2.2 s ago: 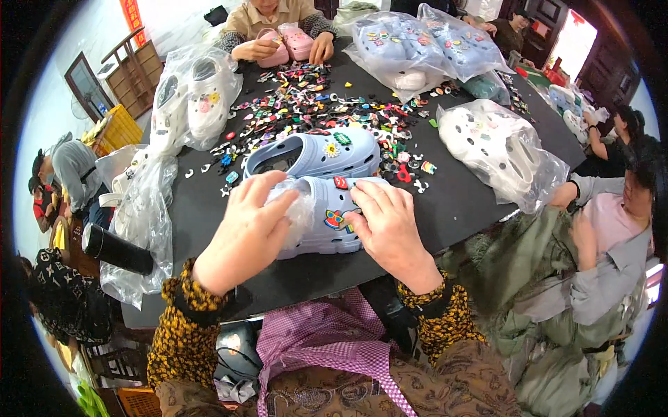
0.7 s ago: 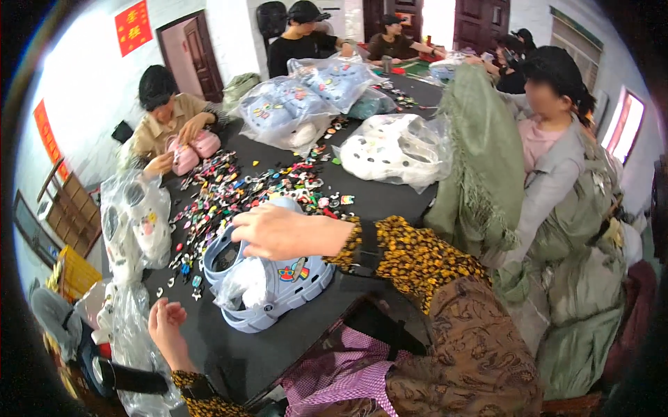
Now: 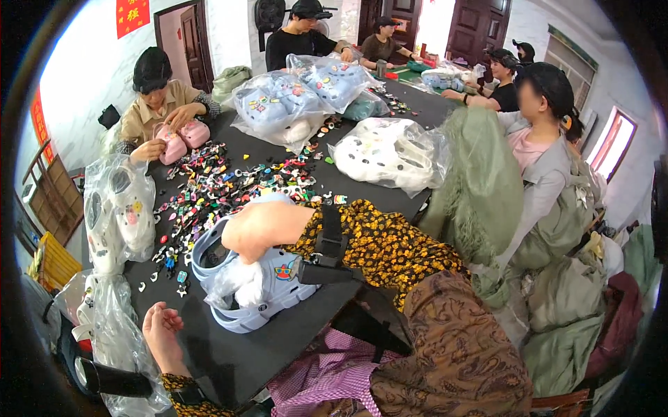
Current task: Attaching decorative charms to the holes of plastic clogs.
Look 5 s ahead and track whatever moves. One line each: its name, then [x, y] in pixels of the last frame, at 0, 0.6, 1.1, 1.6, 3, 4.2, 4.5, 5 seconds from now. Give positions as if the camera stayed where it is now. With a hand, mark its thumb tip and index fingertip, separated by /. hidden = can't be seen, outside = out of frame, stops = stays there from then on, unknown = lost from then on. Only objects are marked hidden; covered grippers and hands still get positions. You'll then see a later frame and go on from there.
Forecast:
light blue clog with plastic stuffing: [261, 290] [257, 251] [352, 198] [345, 217] [345, 198] [369, 161] [369, 161] [378, 163]
light blue clog with flower and leaf charms: [221, 242] [228, 182] [345, 147] [330, 162] [378, 170] [397, 143] stops
left hand: [154, 306]/[161, 304] [155, 305]/[161, 303] [158, 306]/[165, 305] [159, 306]/[167, 306] [158, 307]/[166, 306] [162, 309]/[169, 309] [164, 307]/[171, 306] [292, 289]/[289, 274]
right hand: [252, 256]/[250, 249] [255, 200]/[258, 196] [360, 162]/[360, 162] [360, 176]/[358, 173] [345, 224]/[334, 198] [374, 188]/[361, 165] [372, 190]/[360, 167] [337, 156]/[336, 141]

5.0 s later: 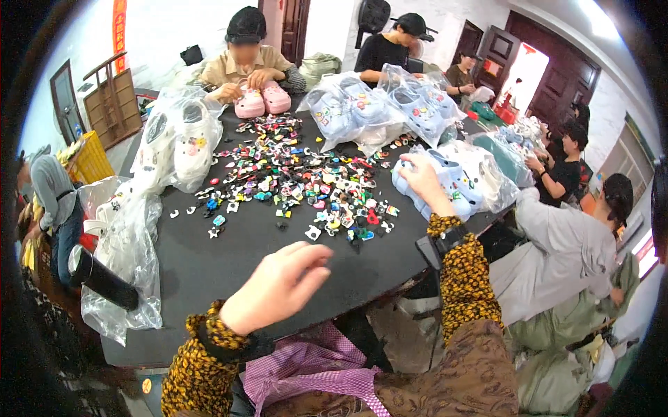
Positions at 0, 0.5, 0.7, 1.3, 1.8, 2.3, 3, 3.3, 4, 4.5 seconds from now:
light blue clog with rainbow charm: [365, 102] [365, 102] [365, 102] [365, 103] [322, 163] [259, 211] stops
light blue clog with yellow charms: [331, 113] [331, 113] [331, 113] [333, 107] [272, 152] [225, 181] stops
clear plastic zip bag with barcode label: [347, 109] [347, 109] [347, 109] [348, 105] [294, 163] [240, 202] stops
left hand: [322, 270]/[325, 255] [324, 170]/[325, 155] [323, 163]/[325, 149] [322, 120]/[321, 119] [218, 159]/[229, 159] [205, 235]/[205, 213] [412, 353]/[418, 334] [412, 351]/[419, 334] [398, 361]/[404, 358] [397, 357]/[400, 352]
right hand: [399, 169]/[403, 156] [390, 218]/[388, 205] [401, 233]/[397, 218] [407, 240]/[403, 226] [396, 240]/[393, 224] [351, 181]/[344, 174] [358, 186]/[353, 181] [359, 187]/[353, 183] [353, 188]/[347, 184] [351, 187]/[345, 183]

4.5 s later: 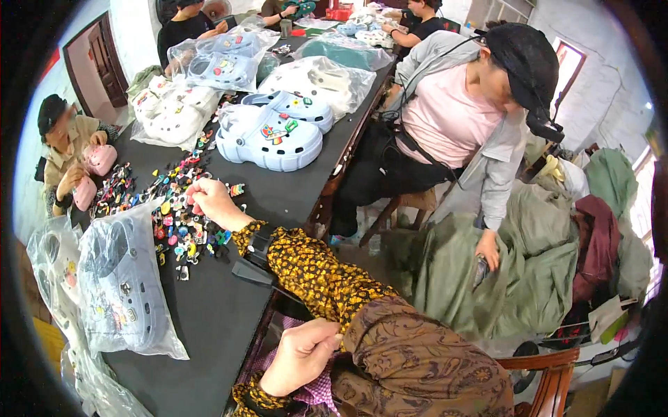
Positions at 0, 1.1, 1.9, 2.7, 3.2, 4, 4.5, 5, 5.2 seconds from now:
light blue clog with rainbow charm: [138, 290] [138, 290] [136, 286] [132, 314] [147, 348] [143, 342] [141, 367] [160, 360] [161, 362]
light blue clog with yellow charms: [101, 287] [101, 287] [98, 301] [97, 306] [107, 326] [100, 325] [105, 335] [120, 319] [122, 324]
clear plastic zip bag with barcode label: [123, 287] [123, 287] [121, 291] [121, 303] [133, 333] [131, 328] [136, 342] [154, 335] [154, 339]
left hand: [339, 341]/[338, 334] [325, 353]/[323, 338] [165, 336]/[121, 316] [132, 373]/[129, 375] [152, 414]/[138, 405] [150, 400]/[146, 398] outside/[141, 416] [172, 397]/[152, 388] [215, 373]/[190, 357]
right hand: [195, 194]/[188, 195] [190, 200]/[184, 198] [188, 193]/[182, 194] [154, 229]/[148, 219] [150, 288]/[150, 277] [148, 257]/[150, 253] [158, 303]/[158, 301] [158, 273]/[157, 266] [154, 279]/[154, 274]

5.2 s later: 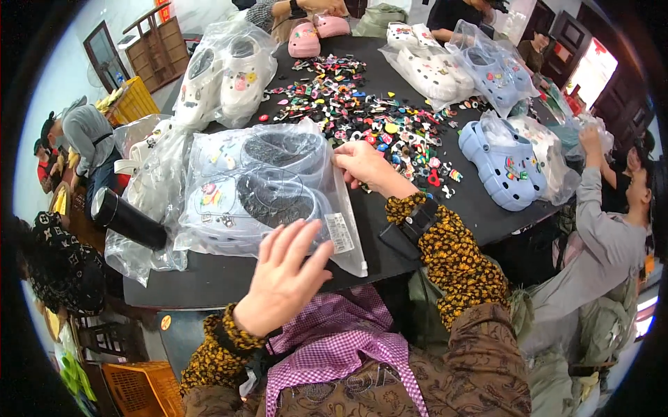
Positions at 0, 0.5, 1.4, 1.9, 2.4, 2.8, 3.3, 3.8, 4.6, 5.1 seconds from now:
light blue clog with rainbow charm: [256, 212] [256, 210] [258, 217] [253, 213] [252, 215] [252, 221] [249, 231] [249, 231] [250, 224] [242, 223]
light blue clog with yellow charms: [263, 156] [271, 150] [273, 156] [270, 155] [270, 154] [275, 161] [276, 175] [280, 175] [285, 170] [278, 172]
clear plastic zip bag with barcode label: [269, 193] [279, 187] [266, 190] [267, 186] [267, 187] [273, 197] [271, 207] [274, 209] [278, 206] [271, 205]
left hand: [317, 272]/[324, 244] [330, 274]/[333, 249] [346, 280]/[343, 272] [340, 274]/[336, 271] [331, 278]/[325, 280] [321, 301]/[317, 300] [302, 331]/[297, 329] [315, 332]/[307, 327] [308, 289]/[299, 257] [283, 253]/[280, 251]
right hand: [335, 160]/[332, 156] [362, 150]/[361, 152] [365, 261]/[358, 235] [351, 267]/[339, 253] [350, 266]/[328, 254] [369, 209]/[344, 193] [390, 154]/[371, 131] [398, 175]/[386, 165] [375, 239]/[370, 232] [370, 236]/[354, 217]

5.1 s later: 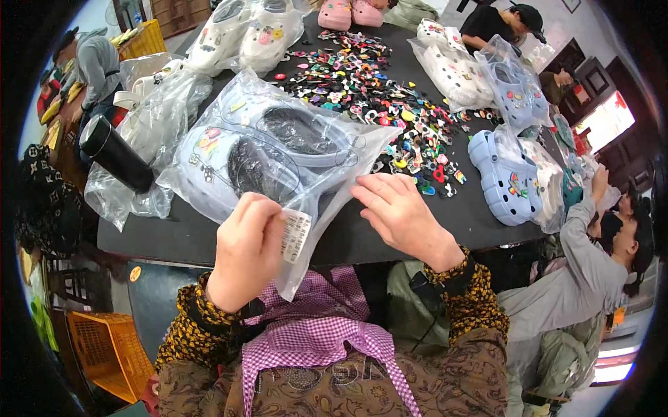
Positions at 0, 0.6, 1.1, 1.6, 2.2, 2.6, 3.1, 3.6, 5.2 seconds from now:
light blue clog with rainbow charm: [238, 175] [238, 178] [219, 166] [223, 166] [247, 158] [293, 250] [336, 232] [391, 196] [385, 220]
light blue clog with yellow charms: [289, 128] [274, 127] [249, 116] [261, 117] [290, 115] [277, 163] [335, 142] [390, 115] [402, 141]
clear plastic zip bag with barcode label: [273, 162] [248, 163] [214, 153] [209, 151] [208, 152] [279, 196] [314, 174] [294, 170] [252, 150]
left hand: [278, 215]/[276, 212] [268, 209]/[266, 207] [269, 213]/[264, 207] [277, 223]/[273, 218] [243, 213]/[237, 193] [185, 134]/[188, 122] [193, 104]/[203, 114] [190, 112]/[201, 128] [164, 148]/[173, 135]
right hand: [369, 215]/[358, 191] [351, 233]/[342, 225] [315, 192]/[303, 160] [299, 187]/[291, 134] [303, 169]/[305, 150] [359, 212]/[331, 187] [423, 197]/[403, 177] [456, 180]/[443, 161] [449, 197]/[441, 176]

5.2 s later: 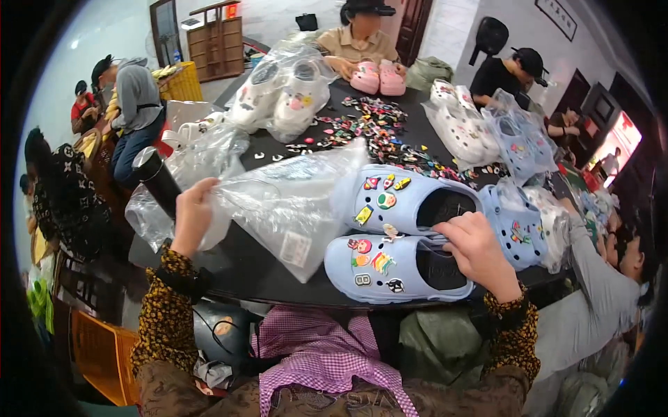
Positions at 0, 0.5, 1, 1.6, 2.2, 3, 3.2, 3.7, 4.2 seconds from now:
light blue clog with rainbow charm: [395, 269] [401, 220] [325, 217] [302, 199] [300, 196] [302, 188] stops
light blue clog with yellow charms: [409, 201] [429, 178] [386, 217] [367, 216] [352, 231] [327, 233] [324, 231] [321, 232] [327, 232]
clear plastic zip bag with barcode label: [287, 203] [245, 160] stops
left hand: [208, 190]/[217, 180] [249, 214]/[258, 173] [313, 243]/[302, 208] [297, 259]/[300, 223] [313, 230]/[301, 222] [322, 232]/[315, 218] [326, 245]/[315, 239] [328, 242]/[312, 246] [327, 237]/[312, 240]
right hand: [449, 247]/[441, 229] [450, 235]/[451, 215] [352, 242]/[340, 221] [313, 277]/[304, 241] [383, 261]/[383, 245] [346, 216]/[347, 200] [346, 213]/[347, 201] [335, 199]/[339, 195] [382, 173]/[382, 174]

